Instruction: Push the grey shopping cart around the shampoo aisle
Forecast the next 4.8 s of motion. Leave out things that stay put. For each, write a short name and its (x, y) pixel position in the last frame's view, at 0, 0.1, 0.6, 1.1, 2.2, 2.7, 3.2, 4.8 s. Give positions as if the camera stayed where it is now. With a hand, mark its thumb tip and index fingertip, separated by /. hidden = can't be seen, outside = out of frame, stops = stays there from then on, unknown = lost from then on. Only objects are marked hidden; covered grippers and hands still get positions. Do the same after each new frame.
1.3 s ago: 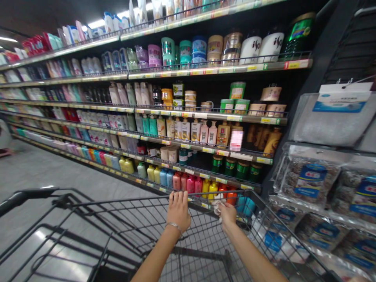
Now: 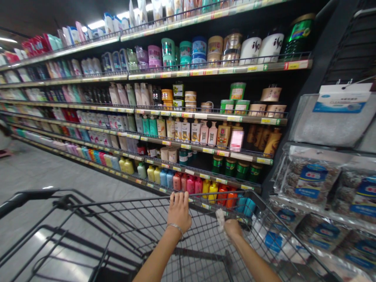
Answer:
crumpled white wipe: (220, 218) (219, 224) (222, 215) (223, 215) (221, 205) (217, 216) (213, 218) (211, 220)
left hand: (187, 214)/(187, 193) (187, 214)/(187, 193) (188, 214)/(187, 193) (188, 213)/(188, 193) (190, 213)/(188, 193) (190, 213)/(188, 193) (190, 217)/(188, 193) (191, 207)/(190, 194)
right hand: (223, 218)/(224, 222) (226, 216)/(226, 221) (224, 205)/(226, 211) (229, 206)/(228, 207) (217, 198)/(221, 202) (219, 207)/(218, 208) (215, 206)/(214, 206) (208, 218)/(212, 218)

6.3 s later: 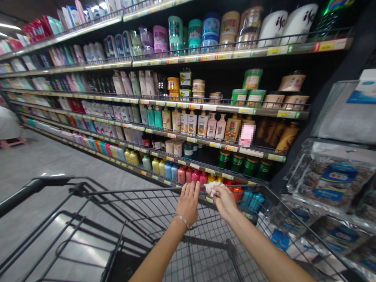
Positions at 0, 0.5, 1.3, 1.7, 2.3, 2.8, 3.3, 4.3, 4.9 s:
grey wire shopping cart: (182, 237) (183, 233) (182, 239) (181, 242) (179, 242) (181, 244) stops
crumpled white wipe: (213, 188) (221, 184) (177, 191) (193, 194) (189, 192) (197, 224) (197, 227) (199, 225) (200, 225)
left hand: (194, 205)/(199, 183) (166, 204)/(171, 185) (170, 206)/(172, 186) (169, 207)/(172, 185) (171, 206)/(172, 186) (173, 207)/(174, 186) (176, 208)/(175, 187) (177, 205)/(176, 187) (178, 205)/(177, 185)
right hand: (212, 186)/(214, 185) (221, 188)/(216, 181) (177, 193)/(173, 189) (205, 194)/(194, 189) (200, 196)/(194, 192) (196, 212)/(194, 217) (197, 215)/(196, 217) (203, 215)/(202, 216) (202, 216)/(202, 218)

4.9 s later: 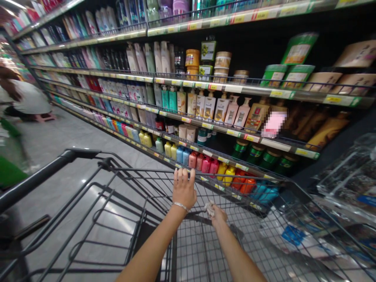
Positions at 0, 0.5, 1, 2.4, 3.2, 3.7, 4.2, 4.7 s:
grey wire shopping cart: (197, 227) (199, 229) (204, 238) (170, 233) (160, 227) (148, 220) (152, 216) (160, 221)
crumpled white wipe: (210, 208) (206, 198) (202, 186) (133, 202) (85, 184) (99, 167) (117, 165) (104, 195)
left hand: (192, 188)/(193, 170) (192, 194)/(195, 168) (206, 255)/(209, 227) (73, 195)/(90, 191) (68, 198)/(77, 183) (73, 198)/(86, 185) (75, 194)/(89, 181) (77, 191)/(91, 182)

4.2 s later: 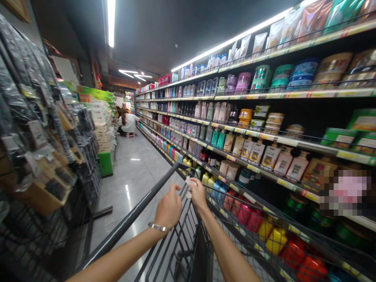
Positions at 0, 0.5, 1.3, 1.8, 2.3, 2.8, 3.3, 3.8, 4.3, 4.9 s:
grey wire shopping cart: (217, 238) (222, 246) (220, 262) (219, 255) (219, 256) (220, 268) (222, 270) (219, 265) (221, 265) (224, 270)
crumpled white wipe: (189, 184) (186, 205) (177, 241) (176, 245) (198, 210) (194, 224) (193, 237) (189, 241) (200, 232) (190, 219)
left hand: (175, 197)/(180, 191) (176, 195)/(180, 192) (180, 205)/(181, 210) (176, 213)/(180, 212) (175, 216)/(181, 211) (178, 210)/(182, 207) (176, 211)/(181, 205) (175, 211)/(180, 206) (176, 210)/(180, 207) (177, 208)/(181, 205)
right hand: (191, 185)/(190, 180) (187, 213)/(182, 203) (183, 255)/(170, 230) (189, 255)/(172, 248) (201, 216)/(196, 205) (196, 237)/(190, 225) (192, 250)/(187, 240) (191, 251)/(182, 237) (203, 234)/(197, 227) (192, 221)/(189, 211)

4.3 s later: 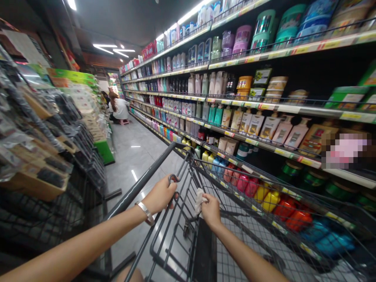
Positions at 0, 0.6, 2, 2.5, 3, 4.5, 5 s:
grey wire shopping cart: (219, 224) (222, 228) (226, 230) (226, 231) (228, 232) (233, 231) (233, 233)
crumpled white wipe: (200, 201) (188, 191) (196, 210) (196, 210) (209, 228) hidden (204, 226)
left hand: (174, 184)/(178, 181) (174, 183)/(179, 180) (178, 179)/(180, 178) (180, 180)/(182, 179) (183, 181)/(184, 179) (187, 181)/(190, 179) (186, 181)/(189, 179)
right hand: (203, 202)/(197, 197) (191, 193)/(187, 184) (197, 224)/(195, 199) (198, 218)/(192, 205) (212, 237)/(207, 226) unknown

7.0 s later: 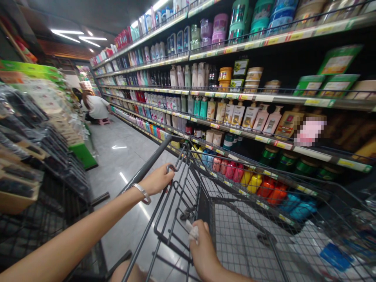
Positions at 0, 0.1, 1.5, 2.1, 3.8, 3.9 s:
grey wire shopping cart: (220, 216) (220, 216) (223, 217) (224, 221) (221, 205) (222, 205)
crumpled white wipe: (193, 231) (192, 231) (192, 266) (190, 246) (188, 198) (187, 198)
left hand: (173, 172)/(176, 171) (173, 172)/(177, 171) (176, 171)/(177, 170) (176, 171)/(178, 170) (175, 151)/(172, 154) (176, 151)/(172, 154)
right hand: (197, 248)/(190, 234) (195, 247)/(189, 232) (201, 271)/(187, 259) (201, 260)/(187, 246) (189, 206)/(188, 198) (188, 205)/(188, 197)

